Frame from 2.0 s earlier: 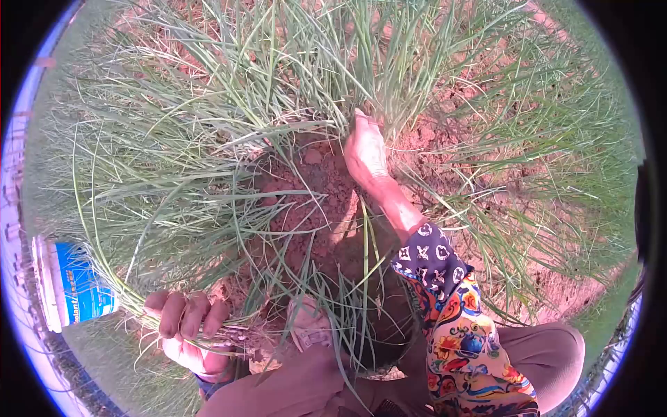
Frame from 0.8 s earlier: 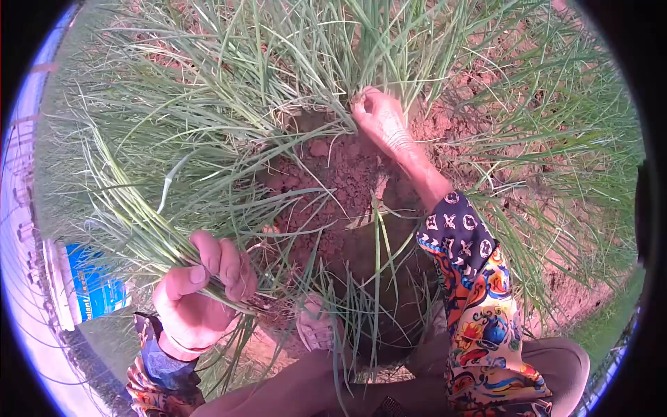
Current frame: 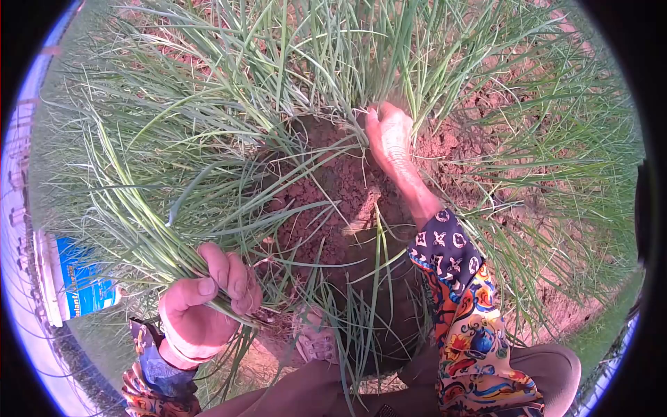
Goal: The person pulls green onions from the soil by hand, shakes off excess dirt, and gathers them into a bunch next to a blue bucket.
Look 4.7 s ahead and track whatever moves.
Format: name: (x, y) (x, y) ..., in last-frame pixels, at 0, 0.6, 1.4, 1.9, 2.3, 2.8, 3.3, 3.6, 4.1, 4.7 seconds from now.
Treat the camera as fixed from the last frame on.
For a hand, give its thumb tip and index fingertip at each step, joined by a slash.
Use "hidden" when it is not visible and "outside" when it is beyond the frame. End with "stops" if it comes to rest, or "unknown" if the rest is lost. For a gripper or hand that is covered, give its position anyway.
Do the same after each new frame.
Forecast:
bunch of green onions: (179, 263) (187, 278) (181, 267) (186, 266) (190, 267) (188, 268) (180, 268) (173, 242) (102, 274) (107, 278)
small clump of green onions: hidden hidden (380, 90) (376, 95) (371, 93) (365, 89) (375, 80) (220, 88) hidden hidden
left hand: (204, 283)/(214, 282) (215, 305)/(224, 303) (209, 293)/(218, 294) (211, 289)/(222, 291) (213, 291)/(224, 290) (211, 289)/(224, 290) (201, 287)/(217, 281) (178, 257)/(210, 186) (87, 263)/(114, 276) (100, 269)/(117, 275)
right hand: (372, 108)/(374, 111) (370, 104)/(375, 105) (367, 112)/(368, 108) (359, 130)/(365, 123) (351, 119)/(360, 113) (353, 113)/(357, 102) (356, 92)/(358, 98) (243, 135)/(263, 132) (352, 89)/(350, 92) (364, 102)/(362, 104)

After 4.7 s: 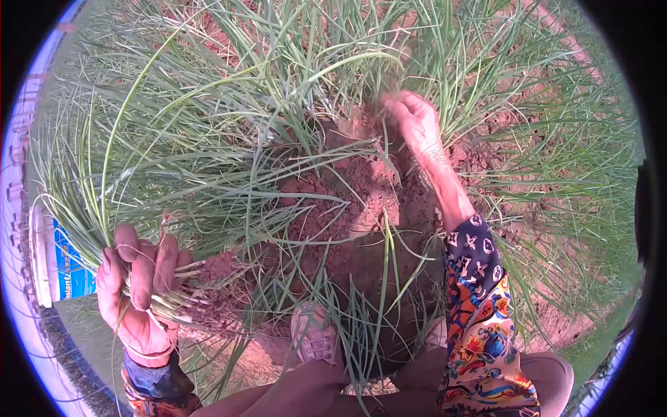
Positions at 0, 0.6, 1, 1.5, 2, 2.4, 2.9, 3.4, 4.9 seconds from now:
bunch of green onions: (113, 261) (118, 259) (123, 251) (123, 251) (126, 247) (126, 244) (128, 240) (133, 235) (131, 234)
small clump of green onions: hidden (362, 100) (403, 82) (396, 91) (357, 89) (370, 94) (348, 99) (283, 135) (302, 103)
left hand: (105, 248)/(125, 258) (115, 240)/(138, 251) (125, 233)/(144, 241) (119, 233)/(145, 237) (123, 231)/(144, 236) (125, 231)/(144, 233) (131, 228)/(149, 231) stops
right hand: (387, 104)/(385, 106) (354, 125)/(357, 123) (379, 96)/(381, 93) (371, 105)/(375, 97) (344, 103)/(342, 107) (353, 108)/(355, 117) (338, 119)/(346, 118) (302, 158)/(298, 148) (315, 119)/(313, 114)

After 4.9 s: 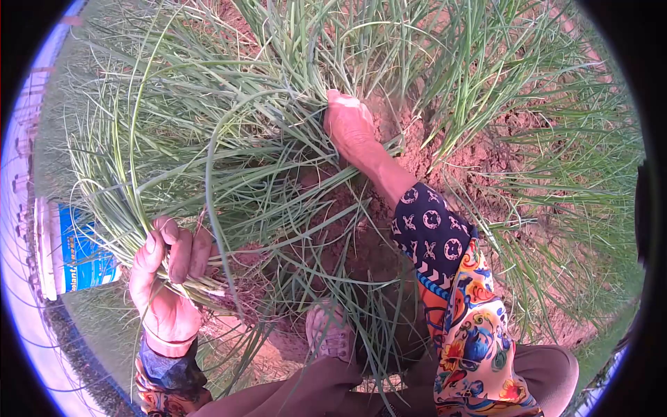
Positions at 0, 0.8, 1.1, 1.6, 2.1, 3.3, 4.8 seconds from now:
bunch of green onions: (144, 242) (138, 247) (143, 248) (162, 237) (113, 282) (127, 237) (133, 243)
small clump of green onions: (323, 94) (350, 93) (399, 67) (189, 231) hidden hidden hidden
small clump of green onions: hidden hidden hidden hidden (318, 116) (324, 119) (351, 107)
left hand: (147, 234)/(168, 235) (137, 233)/(162, 236) (140, 232)/(167, 227) (157, 233)/(189, 220) (111, 265)/(131, 269) (129, 233)/(149, 234) (134, 238)/(154, 239)
right hand: (336, 111)/(334, 106) (359, 112)/(363, 106) (382, 77)/(379, 81) (243, 247)/(254, 222) (348, 146)/(346, 142) (329, 142)/(334, 135) (337, 122)/(338, 118)

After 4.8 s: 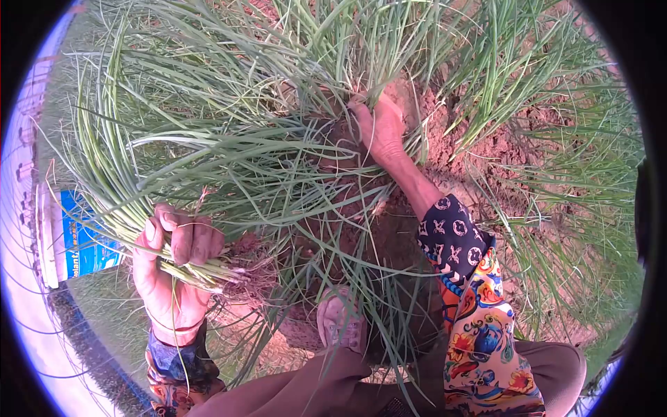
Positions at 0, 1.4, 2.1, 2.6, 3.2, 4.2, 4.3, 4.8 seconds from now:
bunch of green onions: (144, 227) (128, 230) (59, 351) (151, 286) stops
small clump of green onions: (373, 89) (255, 3) hidden hidden hidden hidden hidden hidden
left hand: (145, 221)/(167, 222) (93, 219)/(136, 170) (63, 317)/(64, 303) (148, 291)/(134, 291) (288, 261)/(293, 249) (286, 241)/(274, 204) (287, 243)/(280, 213) (295, 208)/(283, 168)
right hand: (358, 102)/(360, 98) (218, 43)/(257, 38) (255, 197)/(254, 175) (305, 190)/(310, 181) (371, 224)/(367, 210) (320, 199)/(323, 202) (318, 211)/(324, 211) (348, 153)/(344, 154)

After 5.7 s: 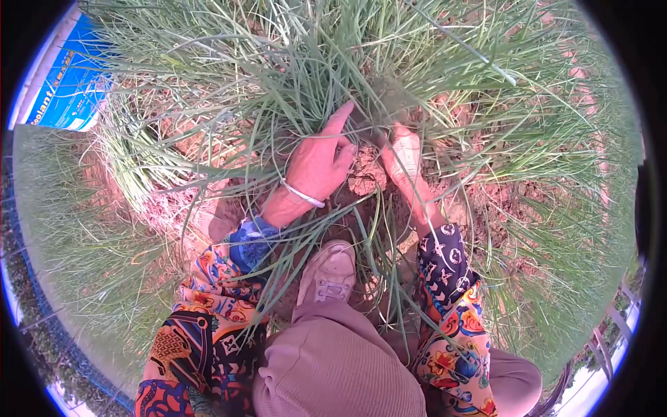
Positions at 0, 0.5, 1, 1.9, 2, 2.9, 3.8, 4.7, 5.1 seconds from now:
handful of green onions: hidden hidden hidden hidden hidden (385, 125) (376, 130) (357, 135) (427, 146)
left hand: (349, 150)/(346, 107) (348, 149)/(344, 103) (348, 147)/(347, 102) (336, 152)/(334, 110) (334, 151)/(332, 109) (329, 163)/(336, 145) (326, 159)/(312, 149) (323, 163)/(320, 154) (323, 164)/(320, 156)
right hand: (382, 134)/(384, 126) (391, 131)/(388, 126) (387, 130)/(388, 125) (382, 125)/(383, 122) (383, 130)/(382, 128) (362, 145)/(367, 139) (359, 155)/(363, 147) (353, 155)/(352, 146) (397, 147)/(396, 146)

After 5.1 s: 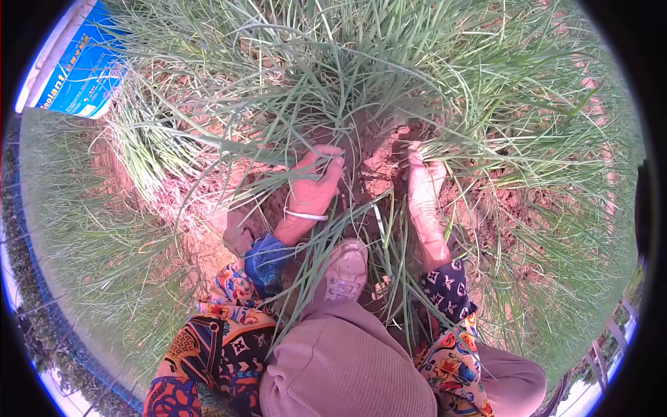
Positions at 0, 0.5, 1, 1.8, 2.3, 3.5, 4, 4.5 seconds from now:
handful of green onions: (443, 148) (372, 117) (366, 124) (366, 109) (414, 124) (377, 98) (354, 104) (333, 107)
left hand: (340, 161)/(338, 152) (339, 162)/(336, 153) (339, 161)/(336, 154) (337, 155)/(332, 145) (344, 127)/(331, 126) (342, 155)/(341, 150) (341, 162)/(341, 156) (338, 178)/(339, 166)
right hand: (414, 148)/(413, 146) (357, 138)/(360, 132) (346, 141)/(355, 134) (349, 130)/(357, 123) (383, 125)/(390, 122) (362, 109)/(365, 106) (343, 120)/(354, 114) (333, 128)/(336, 118)

